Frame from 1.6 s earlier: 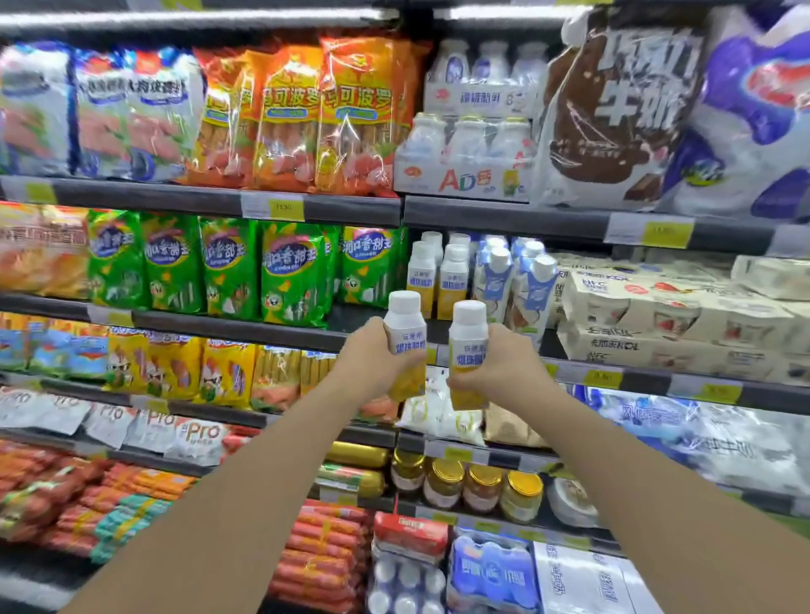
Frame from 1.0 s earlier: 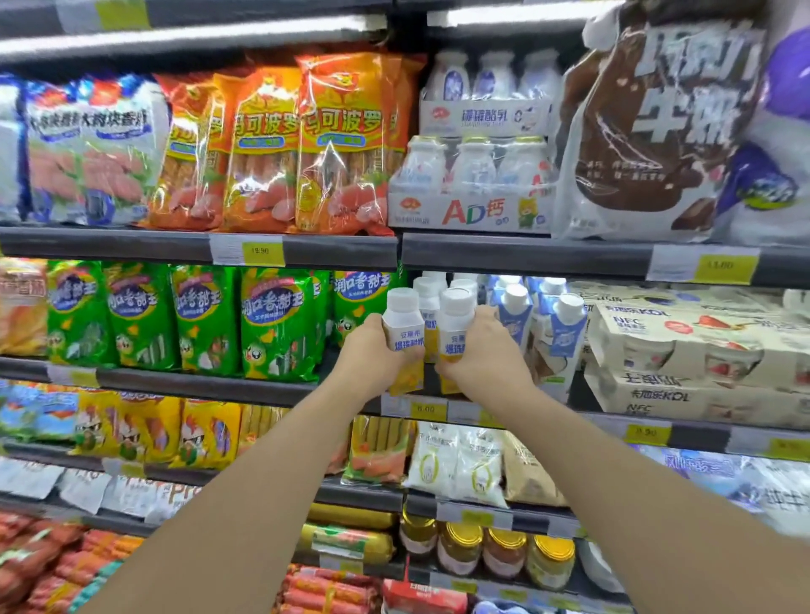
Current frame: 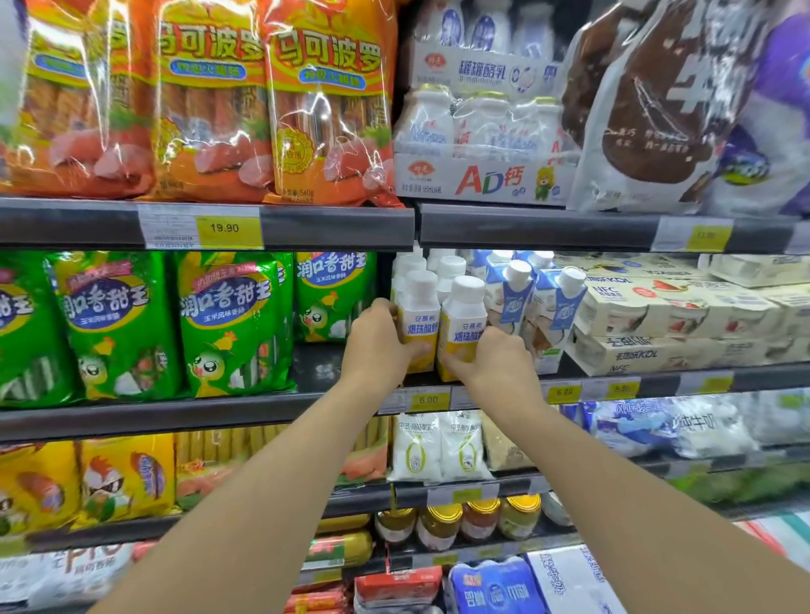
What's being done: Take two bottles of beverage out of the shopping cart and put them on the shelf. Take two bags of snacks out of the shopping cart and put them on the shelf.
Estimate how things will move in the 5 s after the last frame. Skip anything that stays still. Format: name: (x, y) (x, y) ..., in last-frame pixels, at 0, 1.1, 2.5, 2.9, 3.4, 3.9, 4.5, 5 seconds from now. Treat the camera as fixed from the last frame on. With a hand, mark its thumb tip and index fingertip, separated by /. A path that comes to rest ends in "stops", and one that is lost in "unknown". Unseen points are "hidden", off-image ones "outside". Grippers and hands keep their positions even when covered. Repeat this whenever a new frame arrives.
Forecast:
white and yellow yogurt bottle: (419, 322) (420, 301) stops
white and yellow yogurt bottle: (463, 328) (466, 310) stops
left hand: (430, 343)/(402, 314) (490, 385)/(472, 386) outside outside outside outside outside outside
right hand: (440, 349)/(469, 352) (520, 359)/(545, 376) outside outside outside outside outside outside

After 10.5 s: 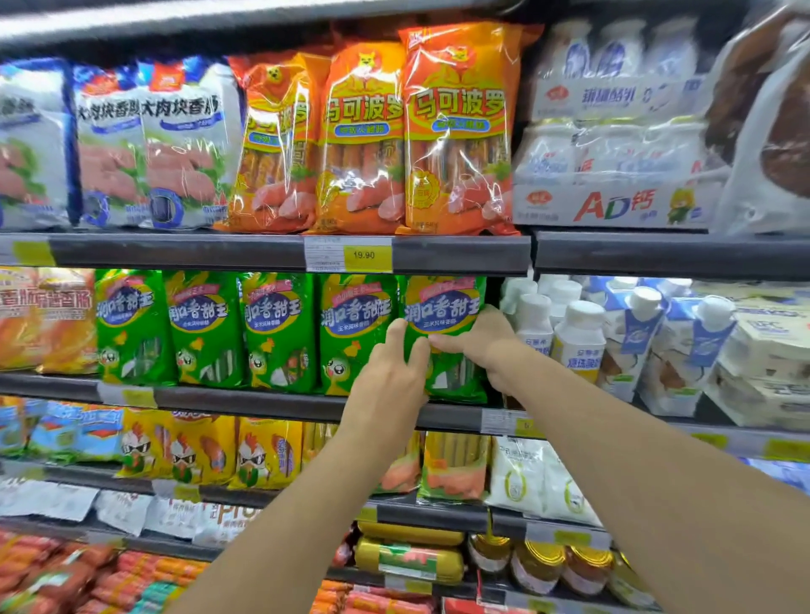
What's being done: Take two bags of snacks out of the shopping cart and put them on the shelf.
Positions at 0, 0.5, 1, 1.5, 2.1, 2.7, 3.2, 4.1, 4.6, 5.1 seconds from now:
white and yellow yogurt bottle: (534, 329) (534, 329) (534, 329) (530, 346) stops
white and yellow yogurt bottle: (578, 348) (578, 348) (578, 348) (579, 355) (580, 355) (581, 353) (593, 339) stops
left hand: (416, 408)/(414, 347) (418, 397)/(417, 357) (552, 391)/(522, 346) (549, 385)/(514, 357) (547, 383)/(518, 356) (546, 390)/(517, 361) (614, 392)/(585, 354) (660, 334)/(609, 310) (661, 331)/(611, 315) (671, 325)/(613, 319)
right hand: (425, 340)/(452, 326) (449, 358)/(480, 351) (586, 400)/(621, 430) (569, 399)/(610, 421) (559, 395)/(600, 412) (560, 391)/(597, 404) (669, 406)/(701, 415) (658, 399)/(694, 422) (658, 398)/(693, 419) (660, 396)/(699, 422)

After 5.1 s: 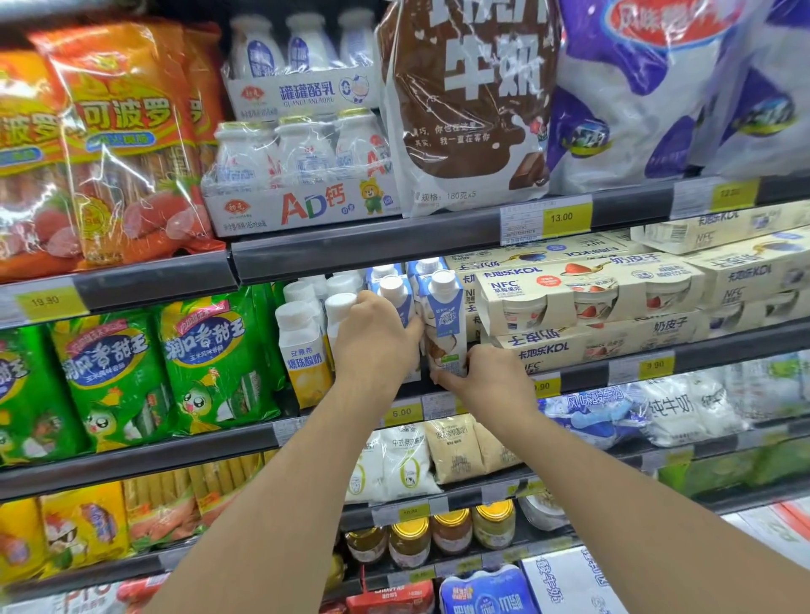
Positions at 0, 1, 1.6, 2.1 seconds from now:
left hand: (417, 303)/(373, 307) (415, 311)/(374, 309) (416, 329)/(372, 321) (357, 405)/(336, 393)
right hand: (432, 368)/(468, 383) (432, 365)/(467, 382) (431, 364)/(470, 387) (423, 372)/(455, 362)

